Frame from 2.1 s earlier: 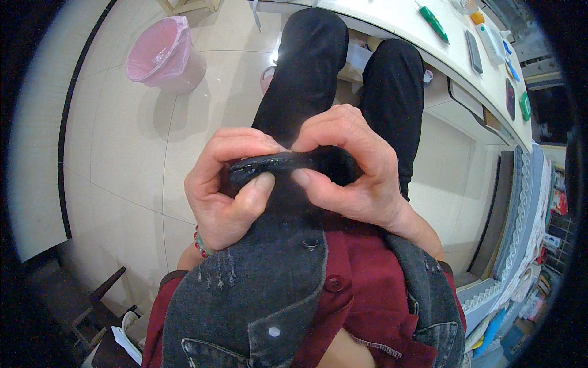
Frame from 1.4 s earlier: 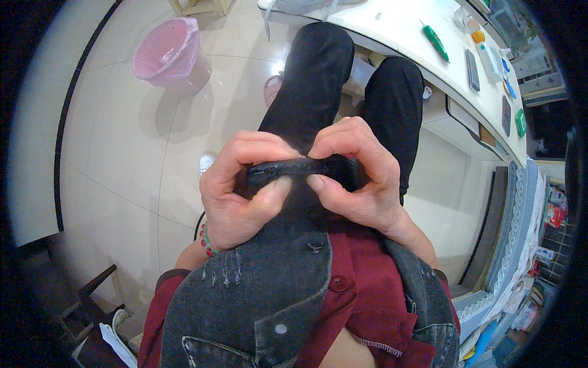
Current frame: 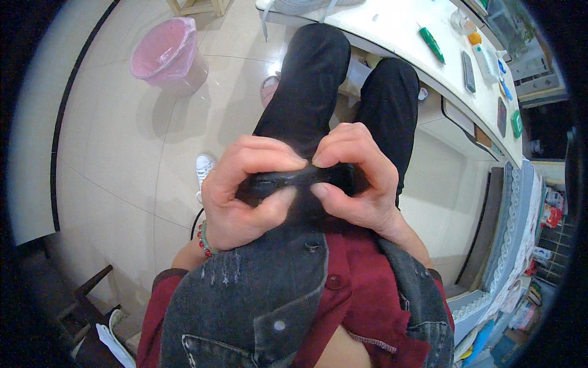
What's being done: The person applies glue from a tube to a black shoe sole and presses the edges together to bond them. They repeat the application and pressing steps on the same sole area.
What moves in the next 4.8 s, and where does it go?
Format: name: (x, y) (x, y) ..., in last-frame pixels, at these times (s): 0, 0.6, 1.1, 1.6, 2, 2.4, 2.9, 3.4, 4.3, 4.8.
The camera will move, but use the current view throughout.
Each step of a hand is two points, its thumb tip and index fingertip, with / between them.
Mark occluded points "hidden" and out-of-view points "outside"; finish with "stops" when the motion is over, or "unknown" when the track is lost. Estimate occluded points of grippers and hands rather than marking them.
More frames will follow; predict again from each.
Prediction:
black shoe: (303, 182) (294, 161) (295, 164) (299, 165) (293, 162) (283, 164) (285, 159) (277, 160) (276, 168) (283, 167)
left hand: (287, 189)/(291, 166) (278, 170)/(287, 139) (283, 171)/(290, 146) (281, 169)/(284, 146) (274, 167)/(277, 144) (257, 165)/(262, 142) (263, 162)/(265, 139) (255, 162)/(253, 140) (255, 166)/(258, 144) (263, 168)/(267, 143)
right hand: (313, 189)/(320, 165) (305, 169)/(318, 138) (312, 168)/(316, 143) (309, 169)/(316, 146) (304, 167)/(311, 142) (299, 167)/(306, 147) (301, 166)/(311, 147) (296, 169)/(305, 149) (295, 168)/(299, 147) (300, 171)/(303, 148)

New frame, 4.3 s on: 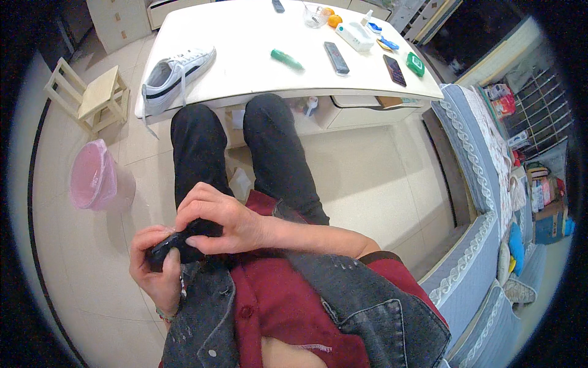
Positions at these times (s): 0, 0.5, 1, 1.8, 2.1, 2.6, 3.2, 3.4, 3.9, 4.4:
black shoe: (182, 247) (184, 244) (167, 235) (177, 170) (174, 161) (174, 166) (176, 164) (176, 164) (180, 161) (199, 169)
left hand: (173, 251)/(162, 237) (177, 250)/(166, 234) (161, 241)/(148, 225) (165, 159)/(168, 149) (163, 156)/(166, 148) (164, 163)/(166, 154) (168, 163)/(170, 154) (168, 162)/(170, 154) (171, 157)/(172, 150) (169, 162)/(171, 157)
right hand: (194, 241)/(184, 227) (196, 242)/(186, 226) (180, 231)/(167, 216) (186, 164)/(185, 148) (184, 163)/(183, 148) (185, 168)/(182, 151) (185, 166)/(183, 149) (186, 167)/(183, 149) (192, 167)/(190, 143) (249, 105)/(252, 92)

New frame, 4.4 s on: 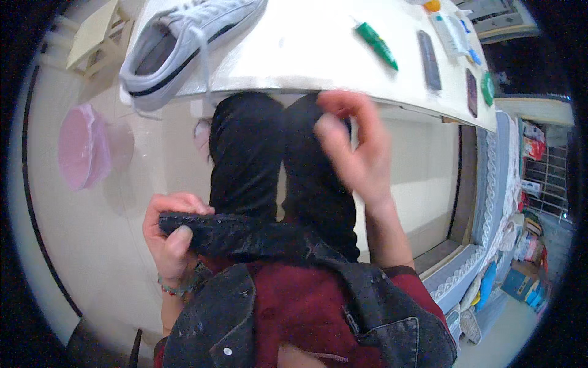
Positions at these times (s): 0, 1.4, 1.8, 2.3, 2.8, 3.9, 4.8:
black shoe: (234, 237) (237, 229) (245, 227) (229, 230) (231, 238) (224, 242) (221, 251)
green glue tube: (376, 44) (364, 52) (364, 45) (331, 180) (293, 216) (289, 224) (294, 234)
left hand: (188, 228)/(186, 205) (201, 218)/(198, 194) (197, 216)/(196, 195) (204, 223)/(203, 199) (209, 233)/(207, 208) (201, 237)/(195, 215) (212, 248)/(205, 226)
right hand: (320, 129)/(327, 101) (364, 50)/(369, 43) (362, 56)/(373, 41) (321, 195)/(316, 162) (304, 230)/(296, 203) (300, 237)/(293, 213) (306, 248)/(299, 221)

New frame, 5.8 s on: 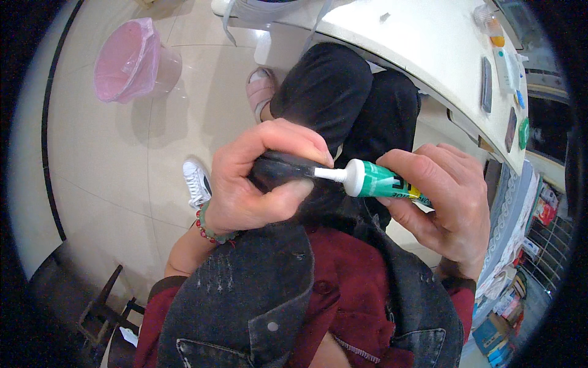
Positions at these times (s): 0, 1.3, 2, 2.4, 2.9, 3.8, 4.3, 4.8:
black shoe: (296, 175) (307, 186) (310, 182) (310, 183) (312, 179) (315, 175) (318, 172) (314, 166)
green glue tube: (380, 182) (396, 190) (407, 188) (396, 182) (406, 179) (406, 172) (402, 168) (390, 167)
left hand: (302, 183)/(314, 156) (328, 194)/(338, 166) (332, 190)/(338, 161) (333, 190)/(339, 161) (332, 186)/(340, 156) (324, 183)/(337, 154) (320, 176)/(330, 147) (319, 171)/(326, 143)
right hand: (387, 204)/(392, 168) (422, 227)/(427, 170) (451, 225)/(443, 166) (443, 222)/(431, 162) (452, 216)/(439, 154) (438, 210)/(434, 150) (424, 197)/(426, 149) (410, 194)/(407, 145)

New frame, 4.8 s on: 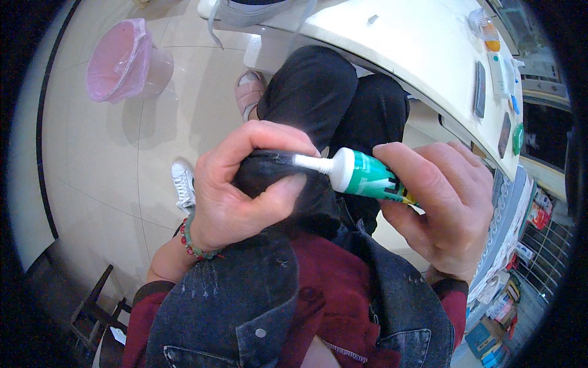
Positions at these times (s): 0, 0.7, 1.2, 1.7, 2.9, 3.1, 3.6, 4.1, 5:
black shoe: (287, 173) (286, 174) (286, 176) (291, 177) (289, 174) (289, 174) (290, 173) (300, 182) (313, 183)
green glue tube: (367, 176) (368, 177) (369, 183) (377, 185) (369, 181) (372, 184) (366, 180) (394, 166) (464, 63)
left hand: (293, 179)/(300, 150) (294, 179)/(300, 150) (293, 179)/(296, 152) (297, 180)/(296, 155) (293, 179)/(294, 151) (293, 179)/(294, 151) (290, 178)/(294, 150) (290, 173)/(291, 147) (271, 162)/(275, 136)
right hand: (390, 204)/(385, 153) (387, 201)/(387, 153) (387, 207)/(386, 161) (389, 205)/(387, 164) (372, 204)/(376, 159) (377, 204)/(380, 161) (375, 199)/(369, 163) (384, 185)/(386, 148) (453, 66)/(453, 67)

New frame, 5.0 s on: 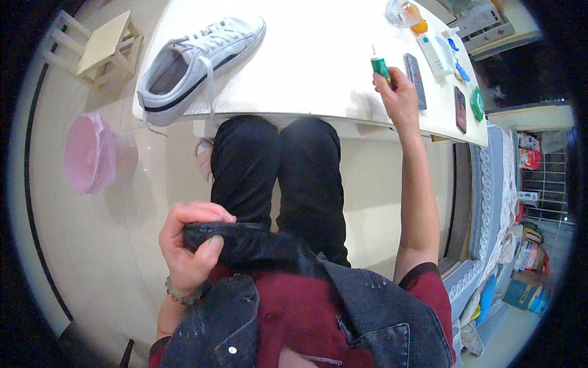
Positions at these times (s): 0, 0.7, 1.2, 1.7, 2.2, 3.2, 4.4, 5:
black shoe: (253, 247) (234, 241) (221, 231) (215, 232) (214, 233) (218, 267) (213, 255) (212, 251)
green glue tube: (381, 71) (364, 90) stops
left hand: (217, 239)/(211, 219) (223, 236)/(217, 217) (213, 238)/(206, 214) (204, 244)/(199, 215) (206, 240)/(200, 217) (215, 274)/(202, 249) (206, 265)/(193, 242) (192, 259)/(181, 238)
right hand: (375, 76)/(378, 76) (283, 207)/(279, 175) (235, 236)/(231, 213) (226, 235)/(224, 213) (228, 234)/(224, 216) (229, 270)/(222, 250) (220, 261)/(215, 238) (216, 259)/(218, 236)

